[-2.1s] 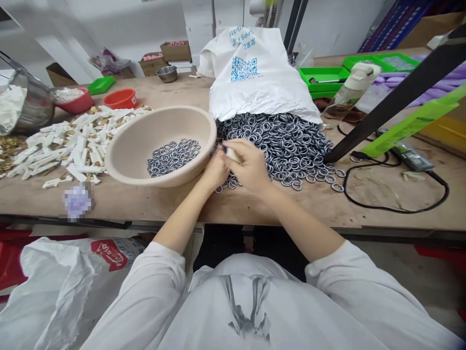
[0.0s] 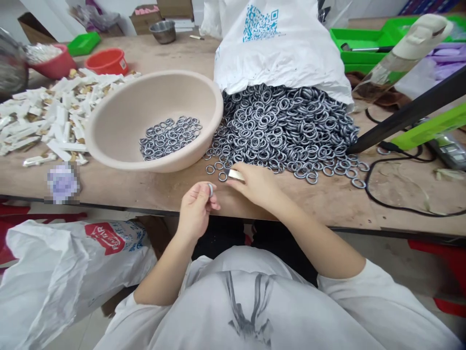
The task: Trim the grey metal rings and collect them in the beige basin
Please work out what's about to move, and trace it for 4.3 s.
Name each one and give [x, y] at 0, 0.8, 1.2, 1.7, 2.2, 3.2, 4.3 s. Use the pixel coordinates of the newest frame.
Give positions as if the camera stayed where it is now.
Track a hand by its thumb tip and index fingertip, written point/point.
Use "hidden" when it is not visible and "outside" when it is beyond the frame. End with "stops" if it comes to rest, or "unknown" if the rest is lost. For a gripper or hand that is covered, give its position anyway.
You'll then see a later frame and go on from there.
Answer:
small trimming knife with pale handle: [235, 175] [253, 179] [238, 196] [228, 184] [220, 175] [252, 176] [234, 196]
handful of grey metal rings: [210, 190] [243, 193] [237, 188] [212, 198] [191, 199] [241, 196] [230, 191]
left hand: [211, 184]/[215, 189] [240, 180]/[241, 200] [237, 173]/[230, 197] [208, 182]/[213, 206] [191, 180]/[197, 186] [244, 182]/[241, 210] [228, 178]/[224, 209]
right hand: [228, 180]/[232, 175] [243, 181]/[244, 186] [237, 200]/[247, 206] [232, 168]/[240, 182] [219, 180]/[223, 182] [243, 178]/[239, 185] [232, 199]/[254, 207]

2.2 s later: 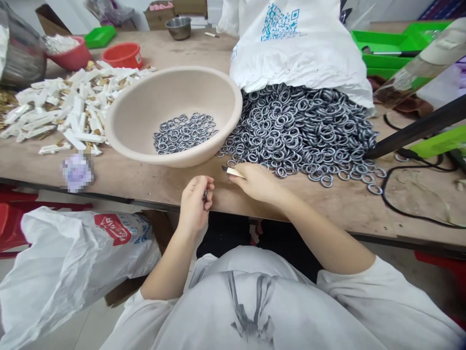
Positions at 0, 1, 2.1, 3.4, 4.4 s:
small trimming knife with pale handle: [233, 172] [272, 174] [251, 193] [264, 178] [258, 189]
handful of grey metal rings: [205, 194] [258, 193] [247, 188] [243, 181] [252, 191]
left hand: [207, 175]/[211, 181] [263, 180]/[256, 208] [245, 175]/[239, 206] [252, 177]/[252, 188] [258, 178]/[248, 195]
right hand: [232, 177]/[235, 180] [265, 175]/[255, 183] [249, 196]/[270, 206] [257, 178]/[253, 176] [256, 191]/[264, 203]

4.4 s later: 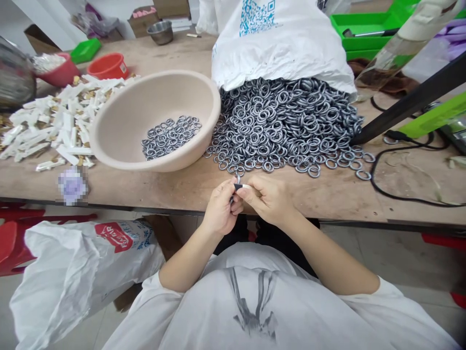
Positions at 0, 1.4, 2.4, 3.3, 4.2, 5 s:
small trimming knife with pale handle: [241, 187] hidden [231, 169] [247, 186] [227, 169] [249, 166]
handful of grey metal rings: [235, 190] [245, 192] [211, 201] [238, 190] [203, 195] [231, 181]
left hand: [238, 176]/[233, 194] [246, 183]/[243, 199] [218, 188]/[223, 194] [243, 174]/[238, 191] [206, 182]/[211, 177] [237, 178]/[237, 189]
right hand: [237, 190]/[250, 200] [254, 171]/[251, 183] [232, 173]/[234, 169] [244, 187]/[253, 197] [234, 169]/[233, 169] [235, 169]/[241, 178]

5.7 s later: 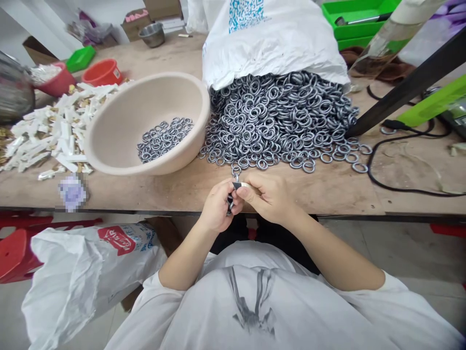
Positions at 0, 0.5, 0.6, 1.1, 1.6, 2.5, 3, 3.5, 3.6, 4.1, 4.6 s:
small trimming knife with pale handle: [240, 185] [240, 176] [240, 175] [239, 169] [248, 177] [238, 170] [234, 168] [233, 189] [233, 187] [242, 176] [246, 182]
handful of grey metal rings: [232, 196] [229, 200] [225, 205] [200, 199] [232, 201] [235, 205] [201, 197] [202, 189] [198, 194] [235, 203] [231, 197]
left hand: [238, 183]/[232, 195] [238, 188]/[230, 204] [231, 188]/[224, 206] [204, 183]/[210, 186] [240, 178]/[238, 195] [235, 180]/[233, 202] [204, 181]/[210, 182] [200, 169]/[201, 179] [194, 169]/[197, 184] [238, 181]/[241, 195] [237, 181]/[236, 192]

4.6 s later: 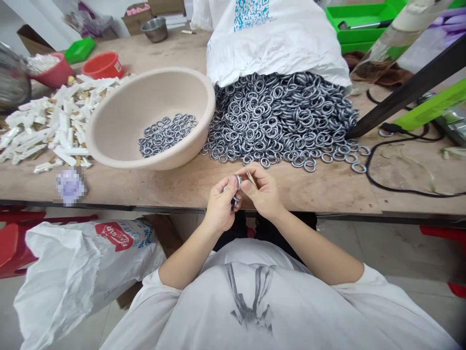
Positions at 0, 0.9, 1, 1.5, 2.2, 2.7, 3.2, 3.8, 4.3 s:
small trimming knife with pale handle: [250, 178] [241, 183] [246, 166] [255, 156] [228, 173] [243, 167] [250, 161] [250, 171] [233, 183]
handful of grey metal rings: [235, 193] [233, 195] [238, 199] [219, 181] [217, 183] [221, 186] hidden hidden hidden
left hand: [241, 176]/[239, 188] [239, 177]/[235, 191] [242, 180]/[238, 195] [222, 171]/[219, 185] [223, 164]/[220, 175] [229, 171]/[226, 185] unknown
right hand: [238, 179]/[237, 177] [239, 181]/[245, 194] [245, 169]/[249, 182] [238, 159]/[248, 169] [222, 177]/[237, 188] [227, 169]/[233, 168] [248, 163]/[250, 159] [233, 174]/[245, 180] [229, 187]/[240, 194]

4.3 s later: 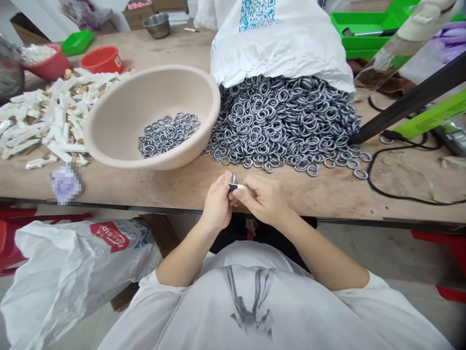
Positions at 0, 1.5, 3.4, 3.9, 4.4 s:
small trimming knife with pale handle: [237, 187] [252, 172] [253, 174] [260, 171] [261, 171]
small bunch of grey metal rings: [233, 181] [239, 185] [220, 182] [242, 187] [240, 191]
left hand: [234, 168]/[230, 188] [240, 172]/[239, 192] [233, 177]/[232, 174] [239, 174]/[247, 190] [245, 176]/[242, 194]
right hand: [233, 191]/[243, 198] [235, 175]/[244, 183] [249, 179]/[249, 183] [244, 171]/[248, 182] [248, 172]/[252, 181]

